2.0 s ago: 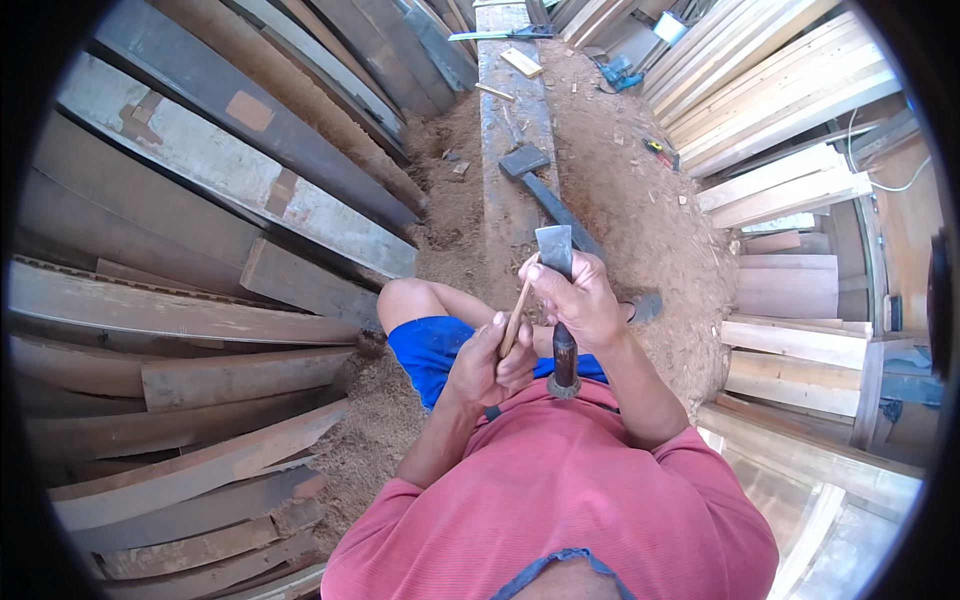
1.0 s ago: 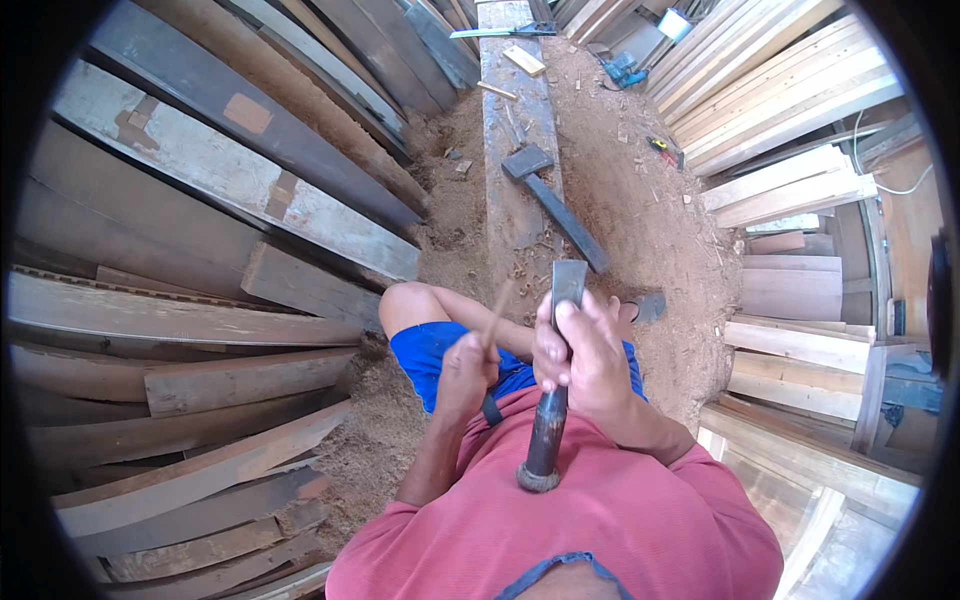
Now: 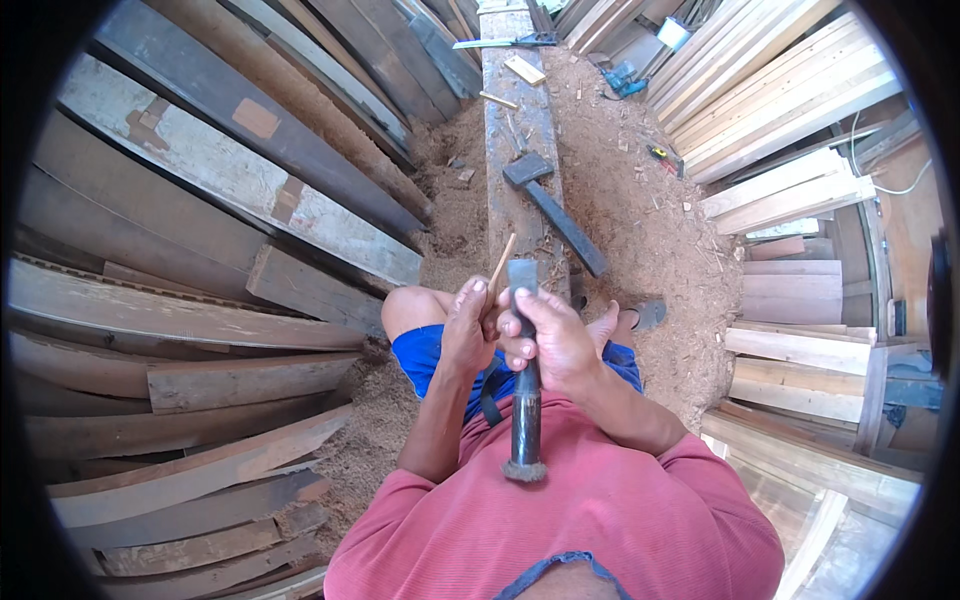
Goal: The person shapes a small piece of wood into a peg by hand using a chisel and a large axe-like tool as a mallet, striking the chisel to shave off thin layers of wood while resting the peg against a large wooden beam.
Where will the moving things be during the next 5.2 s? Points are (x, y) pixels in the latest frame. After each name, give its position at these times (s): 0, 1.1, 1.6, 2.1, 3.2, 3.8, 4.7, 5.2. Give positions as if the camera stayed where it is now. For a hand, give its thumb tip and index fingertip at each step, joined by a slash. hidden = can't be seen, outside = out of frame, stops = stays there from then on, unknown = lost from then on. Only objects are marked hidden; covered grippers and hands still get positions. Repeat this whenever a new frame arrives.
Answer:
wide chisel with dark handle: (526, 367) (573, 335) (599, 335) (657, 372) (648, 381) (596, 327) (400, 333) (289, 407)
thin tapered wooden peg: (499, 267) (495, 290) (545, 286) hidden hidden hidden hidden hidden
left hand: (476, 282)/(491, 296) (485, 283)/(485, 256) (539, 291)/(543, 252) (557, 350)/(555, 336) (531, 332)/(531, 317) (539, 318)/(538, 315) (408, 325)/(408, 314) (278, 403)/(279, 395)
right hand: (525, 293)/(508, 301) (547, 307)/(540, 321) (567, 309)/(562, 314) (654, 326)/(656, 331) (633, 337)/(637, 341) (568, 285)/(575, 295) (573, 264)/(571, 262) (574, 261)/(568, 262)

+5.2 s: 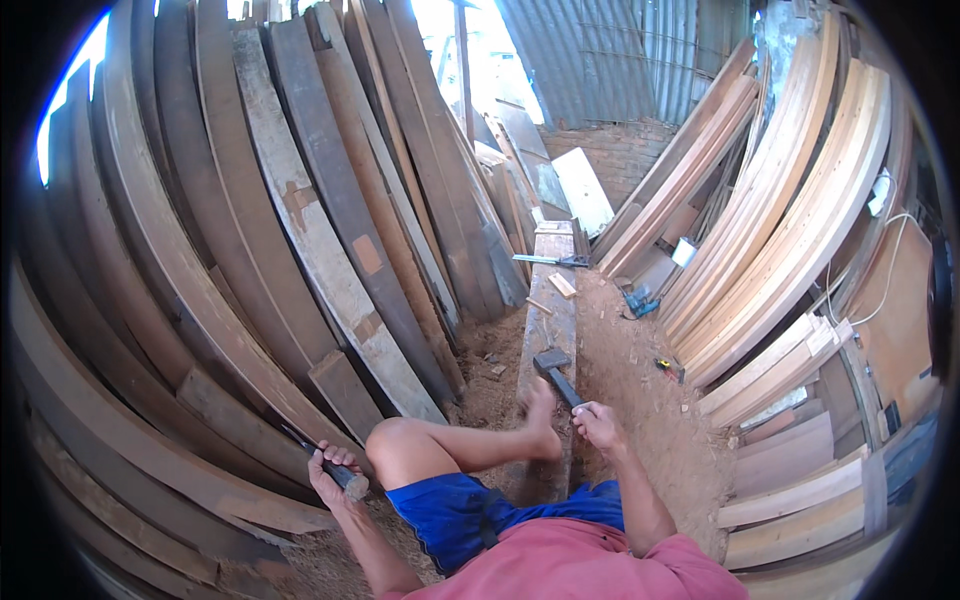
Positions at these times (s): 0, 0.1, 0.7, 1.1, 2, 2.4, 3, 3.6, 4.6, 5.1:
wide chisel with dark handle: (324, 457) (324, 461) (351, 447) (354, 403) (562, 296) (599, 381) (572, 401) (570, 395) (611, 434) (614, 413)
large dark axe-like mallet: (561, 381) (562, 381) (563, 381) (570, 384) (561, 380) (570, 397) (559, 382) (560, 377) (606, 425) (609, 401)
small flat wooden block: (561, 285) (561, 285) (561, 285) (561, 285) (561, 285) (561, 285) (563, 290) (521, 326) (533, 380) (543, 333)
left hand: (317, 450)/(321, 445) (313, 452)/(318, 447) (330, 435)/(346, 434) (344, 384)/(354, 368) (561, 313)/(576, 293) (576, 332)/(590, 328) (555, 300)/(563, 284) (517, 317)/(520, 318) (527, 369)/(526, 369) (537, 342)/(534, 337)
right hand: (579, 412)/(574, 415) (580, 413)/(574, 416) (586, 416)/(583, 420) (596, 416)/(601, 414) (576, 367)/(577, 371) (591, 377)/(589, 377) (556, 407)/(577, 405) (559, 407)/(576, 396) (599, 434)/(601, 439) (604, 414)/(606, 419)

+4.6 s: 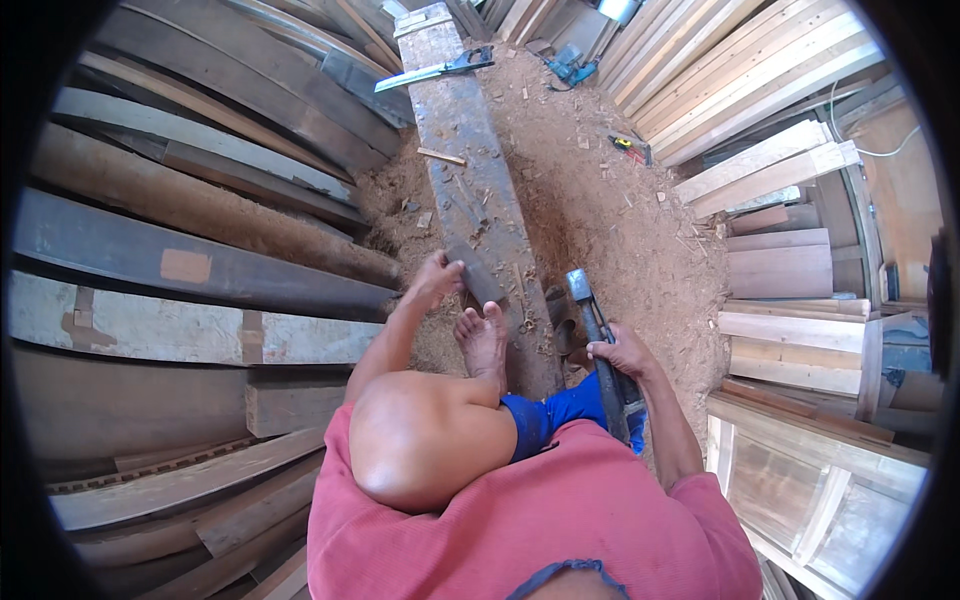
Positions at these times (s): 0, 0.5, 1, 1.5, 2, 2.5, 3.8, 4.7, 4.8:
wide chisel with dark handle: (605, 342) (606, 329) (610, 320) (588, 307) (524, 309) (511, 289) (487, 256) (480, 261) (487, 272)
large dark axe-like mallet: (598, 348) (599, 332) (594, 310) (567, 292) (509, 292) (510, 314) (699, 297) (705, 261) (540, 259)
small flat wooden block: (475, 274) (464, 229) (498, 286) (501, 288) (497, 301) stops
left hand: (461, 260)/(459, 257) (461, 240)/(453, 236) (482, 277)/(475, 261) (501, 282)/(494, 236) (474, 275)/(462, 248) (533, 296)/(557, 270) (512, 252)/(509, 246) (503, 258)/(500, 251) (511, 260)/(508, 247)
right hand: (590, 349)/(593, 348) (593, 336)/(596, 336) (593, 311)/(593, 320) (565, 279)/(559, 300) (507, 302)/(528, 298) (508, 240)/(494, 237) (650, 303)/(662, 263) (584, 279)/(584, 230) (531, 276)/(540, 253)

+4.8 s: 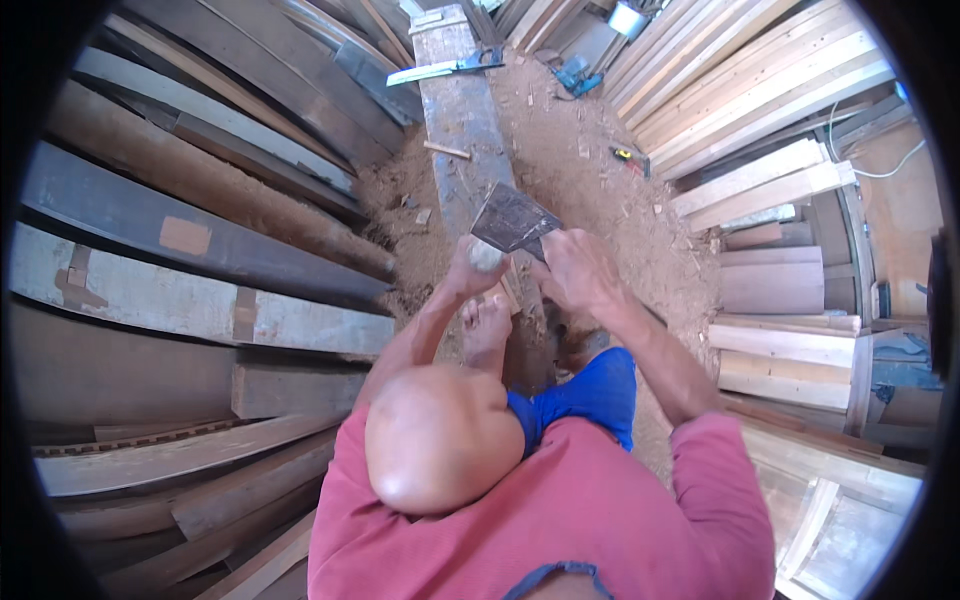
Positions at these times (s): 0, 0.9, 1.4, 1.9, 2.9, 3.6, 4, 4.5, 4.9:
wide chisel with dark handle: (485, 258) (472, 228) (477, 248) (473, 267) (458, 235) (463, 259) (468, 263) (434, 243) (463, 258)
large dark axe-like mallet: (540, 240) (671, 215) (733, 221) (525, 252) (650, 202) (728, 185) (519, 225) (569, 227) (580, 215)
left hand: (509, 247)/(507, 235) (497, 223)/(496, 218) (504, 245)/(502, 238) (496, 255)/(499, 241) (483, 229)/(481, 223) (486, 251)/(485, 241) (493, 252)/(490, 242) (450, 241)/(443, 231) (474, 262)/(470, 249)
right hand: (530, 256)/(540, 236) (607, 238)/(610, 224) (692, 209)/(699, 194) (518, 269)/(532, 250) (594, 220)/(600, 217) (688, 155)/(695, 150) (516, 254)/(522, 236) (539, 249)/(544, 244) (545, 236)/(549, 228)

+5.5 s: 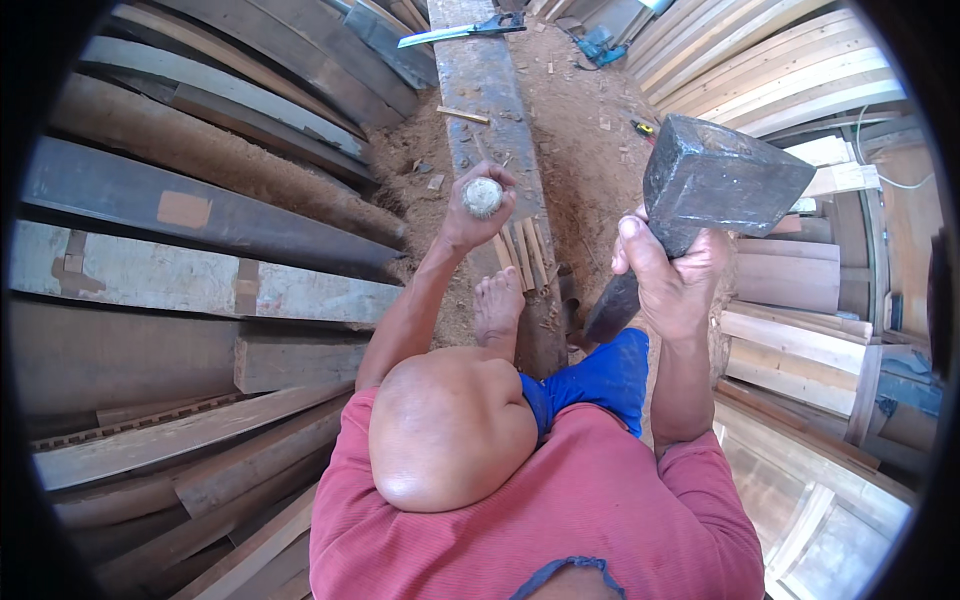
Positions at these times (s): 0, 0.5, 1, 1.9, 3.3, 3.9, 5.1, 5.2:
wide chisel with dark handle: (483, 201) (489, 233) (494, 242) (479, 258) (452, 259) (526, 251) (558, 307) (566, 329)
large dark axe-like mallet: (698, 213) (715, 227) (721, 229) (534, 233) (508, 135) stops
narrow split wood strip: hidden hidden hidden hidden (491, 216) (492, 272) (488, 321) (490, 349)
left hand: (510, 195)/(509, 185) (517, 226)/(517, 214) (519, 233)/(518, 223) (510, 243)/(509, 230) (482, 246)/(480, 224) (494, 250)/(475, 252) (454, 354)/(449, 331) (460, 385)/(456, 365)
right hand: (627, 217)/(630, 222) (642, 232)/(656, 213) (649, 232)/(668, 210) (541, 259)/(545, 234) (477, 175)/(487, 178) (512, 257)/(532, 242) (531, 307)/(532, 311) (534, 335)/(532, 334)

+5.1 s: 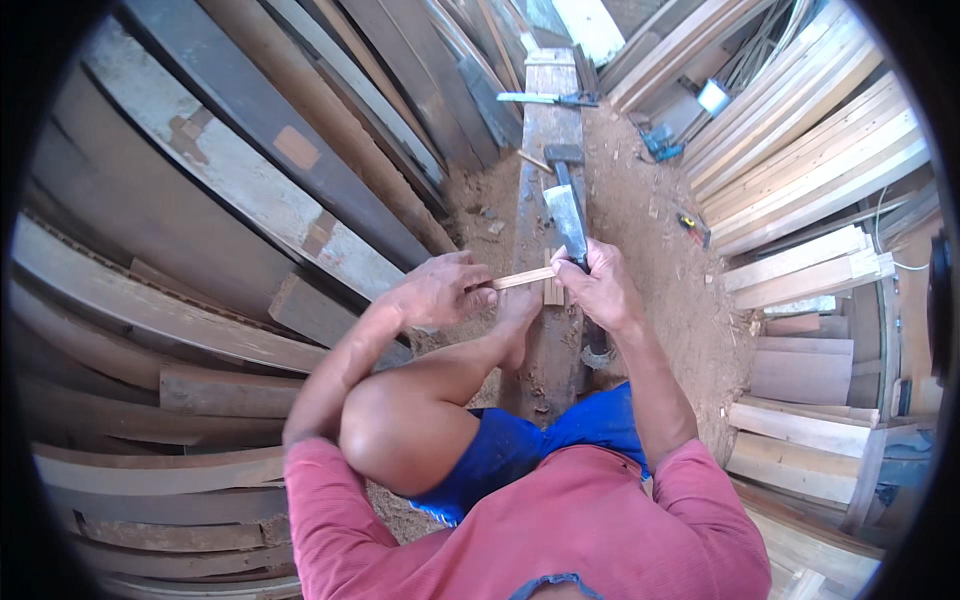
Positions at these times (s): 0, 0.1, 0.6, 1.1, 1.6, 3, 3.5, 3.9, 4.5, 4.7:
wide chisel with dark handle: (581, 270) (584, 269) (489, 409) (467, 413) (451, 427) (489, 363) (460, 429) (454, 425) (514, 402) (494, 376)
narrow split wood strip: (523, 277) (523, 283) (462, 303) (441, 349) (438, 314) (456, 348) (448, 315) (439, 304) (455, 399) (464, 366)
left hand: (491, 295)/(491, 281) (492, 301)/(492, 294) (444, 321)/(469, 337) (434, 369)/(452, 383) (419, 343)/(436, 348) (446, 373)/(461, 388) (430, 361)/(446, 382) (421, 347)/(442, 356) (438, 419)/(452, 434) (441, 381)/(462, 400)
right hand: (560, 265)/(560, 270) (560, 267)/(558, 269) (489, 349)/(472, 353) (458, 371)/(448, 381) (435, 389)/(426, 400) (477, 334)/(481, 301) (451, 385)/(443, 393) (441, 374)/(434, 380) (508, 359)/(497, 367) (471, 346)/(465, 337)

